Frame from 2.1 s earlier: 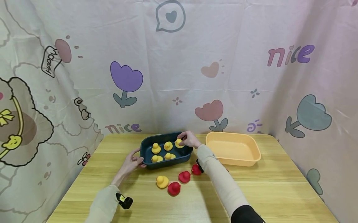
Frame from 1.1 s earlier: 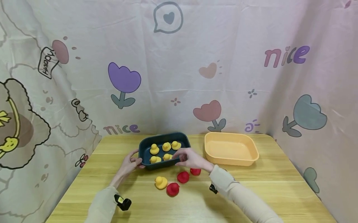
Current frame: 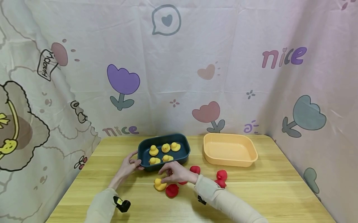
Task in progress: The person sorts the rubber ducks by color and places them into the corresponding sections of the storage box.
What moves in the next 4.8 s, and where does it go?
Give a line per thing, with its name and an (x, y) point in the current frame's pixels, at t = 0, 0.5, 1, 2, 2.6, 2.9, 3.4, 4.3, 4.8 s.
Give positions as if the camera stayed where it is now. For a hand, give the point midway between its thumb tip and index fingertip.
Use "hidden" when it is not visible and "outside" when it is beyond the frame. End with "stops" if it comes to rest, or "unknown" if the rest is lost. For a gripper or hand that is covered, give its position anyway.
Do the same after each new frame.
yellow rubber duck: (160, 185) (160, 184) (160, 184) (159, 184) (159, 179) (162, 172) (169, 156) (179, 151) (179, 152)
right hand: (156, 181) (155, 183) (155, 184) (153, 184) (153, 179) (156, 171) (164, 155) (173, 149) (174, 150)

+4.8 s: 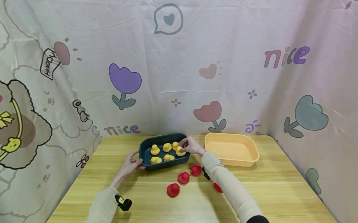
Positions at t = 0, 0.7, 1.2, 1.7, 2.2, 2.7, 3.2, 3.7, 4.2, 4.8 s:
dark teal tray: (165, 152) (165, 152) (165, 152) (162, 151) (157, 151) stops
light orange tray: (232, 150) (232, 150) (232, 150) (232, 150) (232, 150) (232, 150) (232, 150) (232, 150) (231, 148) (217, 149)
yellow rubber duck: (181, 151) (178, 154) (178, 154) (176, 154) (171, 153) stops
left hand: (136, 156) (136, 157) (136, 156) (132, 156) (126, 156) (137, 149) (177, 140) (198, 143) (202, 147) (190, 148)
right hand: (175, 150) (176, 148) (179, 149) (189, 151) (206, 154) (231, 154) (243, 156) (246, 158) (243, 158) (231, 160)

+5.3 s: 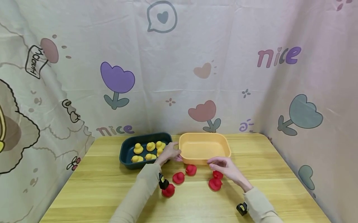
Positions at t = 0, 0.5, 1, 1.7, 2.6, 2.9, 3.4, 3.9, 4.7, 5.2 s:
red rubber duck: (191, 170) (191, 170) (191, 170) (191, 174) (191, 176) (192, 175) (194, 168) (196, 161) (196, 143) (194, 141)
right hand: (207, 166) (194, 171) (189, 172) (187, 175) (186, 178) (187, 176) (190, 169) (194, 160) (192, 143) (189, 140)

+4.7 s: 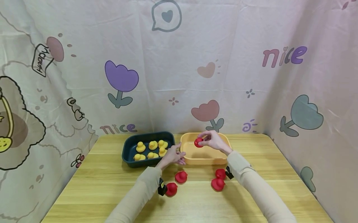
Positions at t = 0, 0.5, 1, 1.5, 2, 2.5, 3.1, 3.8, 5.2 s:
red rubber duck: (199, 142) (197, 140) (194, 142) (193, 143) (190, 145) stops
right hand: (195, 142) (192, 140) (190, 141) (188, 142) (191, 141) (213, 162) (220, 173) (218, 176) (219, 177)

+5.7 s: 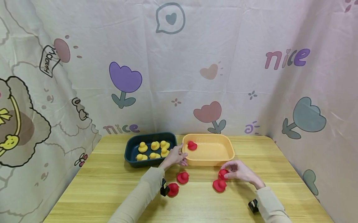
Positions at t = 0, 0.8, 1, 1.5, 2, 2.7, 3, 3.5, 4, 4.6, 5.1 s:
red rubber duck: (223, 174) (218, 164) (216, 160) (209, 151) (201, 145) (195, 153) (194, 155) stops
right hand: (221, 175) (215, 164) (213, 160) (205, 151) (196, 145) (190, 152) (189, 154) (189, 155) (193, 153) (214, 169) (223, 182)

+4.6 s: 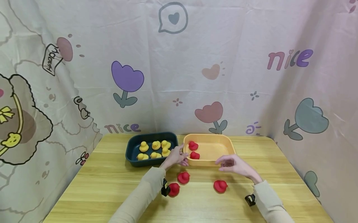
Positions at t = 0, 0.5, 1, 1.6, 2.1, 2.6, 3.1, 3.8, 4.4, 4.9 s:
red rubber duck: (220, 186) (220, 186) (220, 186) (220, 187) (220, 187) (220, 187) (219, 183) (218, 179) (216, 168) (213, 156)
right hand: (216, 170) (224, 182) (223, 185) (222, 187) (222, 188) (222, 188) (221, 186) (220, 181) (217, 170) (213, 158)

